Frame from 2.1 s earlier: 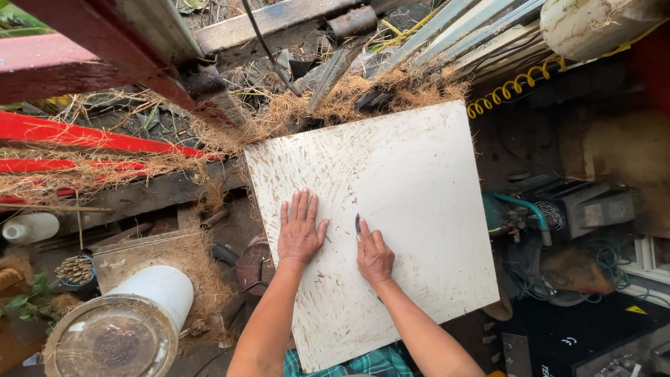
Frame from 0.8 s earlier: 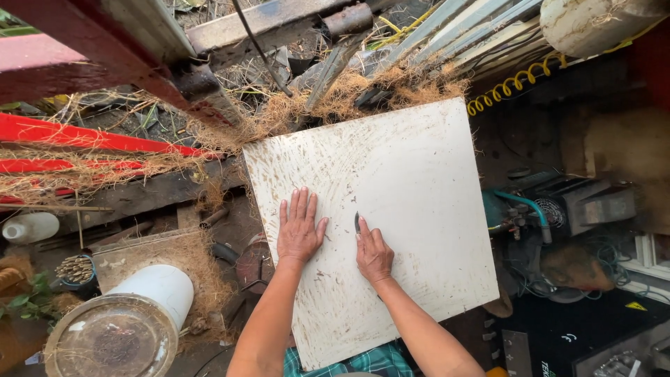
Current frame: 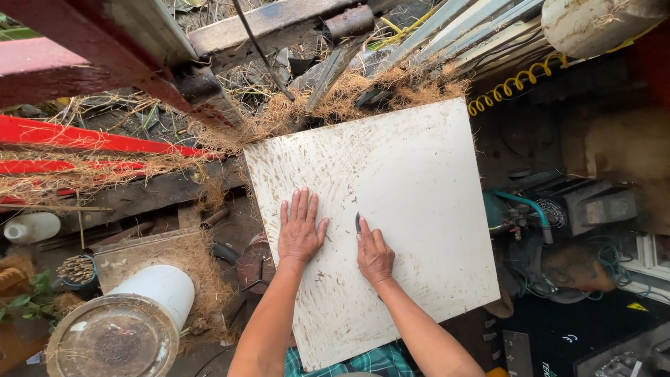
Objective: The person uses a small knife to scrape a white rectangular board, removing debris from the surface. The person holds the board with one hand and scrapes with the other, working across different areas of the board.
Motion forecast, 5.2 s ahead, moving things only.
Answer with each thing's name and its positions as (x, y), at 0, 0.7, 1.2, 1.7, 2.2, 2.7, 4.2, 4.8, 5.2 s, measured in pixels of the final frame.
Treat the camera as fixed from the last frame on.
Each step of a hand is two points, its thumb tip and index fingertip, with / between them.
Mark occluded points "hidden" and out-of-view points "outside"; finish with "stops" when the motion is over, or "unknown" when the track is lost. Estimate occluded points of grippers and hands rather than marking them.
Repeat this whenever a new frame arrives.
small knife with black handle: (359, 227) (359, 227) (359, 228) (359, 228) (359, 229) (359, 227) (359, 228) (445, 133) (423, 136)
right hand: (360, 236)/(360, 219) (360, 236)/(361, 219) (360, 236)/(361, 219) (360, 236)/(360, 219) (359, 236)/(360, 220) (359, 236)/(360, 219) (360, 237)/(360, 220) (438, 135)/(442, 117) (424, 140)/(423, 130)

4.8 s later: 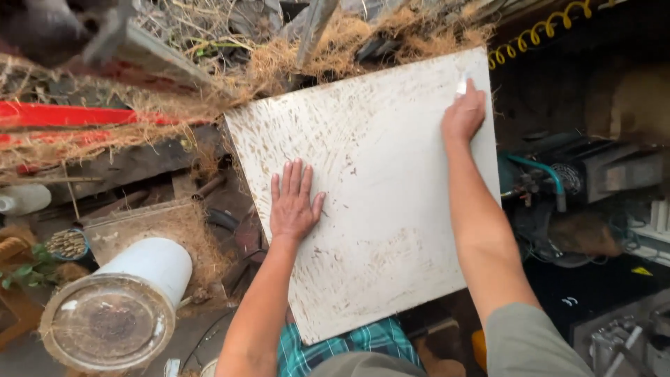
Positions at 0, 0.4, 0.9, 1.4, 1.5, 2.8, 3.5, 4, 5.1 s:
small knife with black handle: (461, 91) (434, 95) (438, 86) (424, 86) (424, 85) (366, 116) (366, 108) (465, 89) (342, 111)
right hand: (452, 94)/(457, 72) (436, 100)/(434, 88) (439, 88)/(444, 67) (424, 95)/(426, 70) (424, 93)/(427, 70) (380, 126)/(366, 112) (374, 125)/(365, 103) (470, 80)/(465, 83) (353, 123)/(341, 107)

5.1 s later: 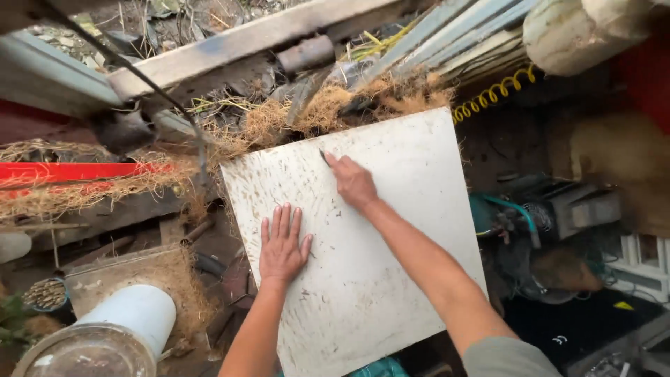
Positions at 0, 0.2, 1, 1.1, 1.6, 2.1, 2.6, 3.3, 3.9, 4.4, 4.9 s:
small knife with black handle: (327, 160) (427, 142) (433, 124) (391, 121) (355, 121) (420, 127) (436, 131) (350, 160) (340, 164) (349, 142) (332, 156)
right hand: (337, 171)/(326, 157) (432, 148)/(432, 147) (429, 128)/(432, 115) (395, 133)/(394, 130) (362, 136)/(360, 112) (425, 132)/(425, 121) (435, 139)/(438, 124) (360, 172)/(349, 155) (352, 178)/(339, 163) (358, 159)/(353, 150) (342, 170)/(333, 151)

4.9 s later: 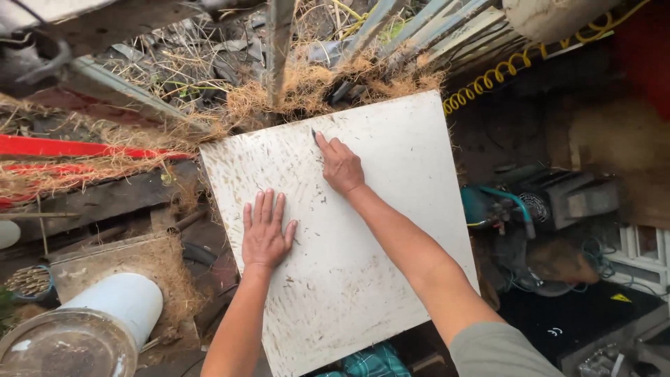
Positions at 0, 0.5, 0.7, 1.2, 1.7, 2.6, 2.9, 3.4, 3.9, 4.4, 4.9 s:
small knife with black handle: (316, 139) (316, 139) (325, 138) (499, 111) (461, 144) (336, 191) (335, 188) stops
right hand: (326, 154)/(317, 135) (327, 154)/(317, 134) (343, 150)/(327, 134) (490, 132)/(527, 127) (491, 105)/(584, 62) (339, 198)/(339, 180) (337, 196)/(340, 179) stops

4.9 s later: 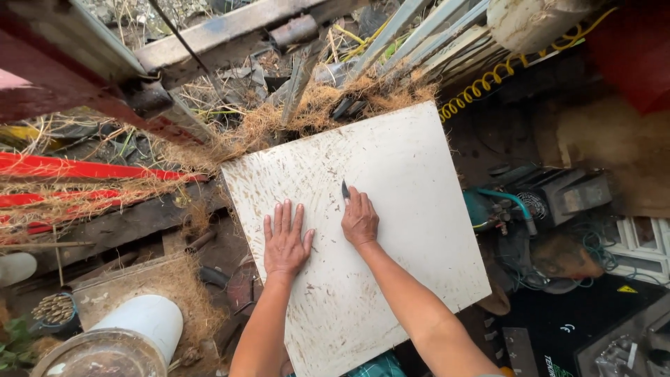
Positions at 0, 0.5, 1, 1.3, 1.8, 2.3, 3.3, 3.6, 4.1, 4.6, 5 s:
small knife with black handle: (347, 195) (347, 196) (346, 195) (346, 195) (347, 195) (388, 192) (414, 112) (408, 110) (405, 112) (408, 113) (377, 121)
right hand: (348, 201)/(350, 188) (349, 201)/(350, 190) (348, 201)/(349, 190) (348, 201)/(350, 190) (349, 200)/(350, 190) (389, 168)/(388, 162) (421, 114)/(420, 98) (412, 114)/(409, 98) (408, 118)/(405, 102) (409, 120)/(410, 107) (382, 125)/(378, 115)

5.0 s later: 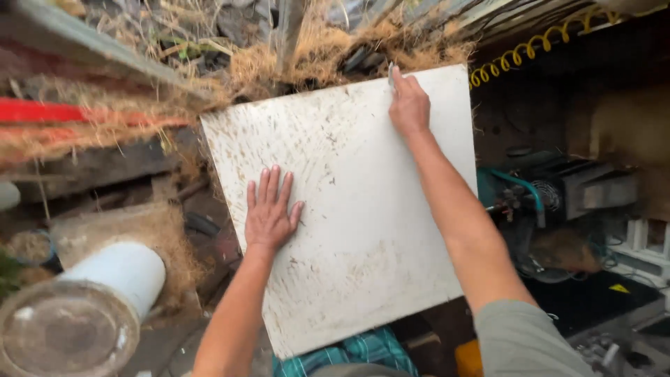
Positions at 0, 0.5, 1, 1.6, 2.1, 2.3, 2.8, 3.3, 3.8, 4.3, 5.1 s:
small knife with black handle: (393, 82) (400, 82) (380, 88) (380, 85) (380, 85) (380, 84) (380, 85) (379, 85) (384, 90) (428, 154) (345, 227)
right hand: (398, 87)/(394, 73) (406, 93)/(404, 76) (385, 96)/(382, 76) (386, 97)/(383, 76) (385, 97)/(382, 76) (385, 97)/(381, 77) (386, 97)/(382, 75) (384, 98)/(382, 75) (392, 93)/(386, 73) (435, 124)/(440, 109) (327, 201)/(324, 187)

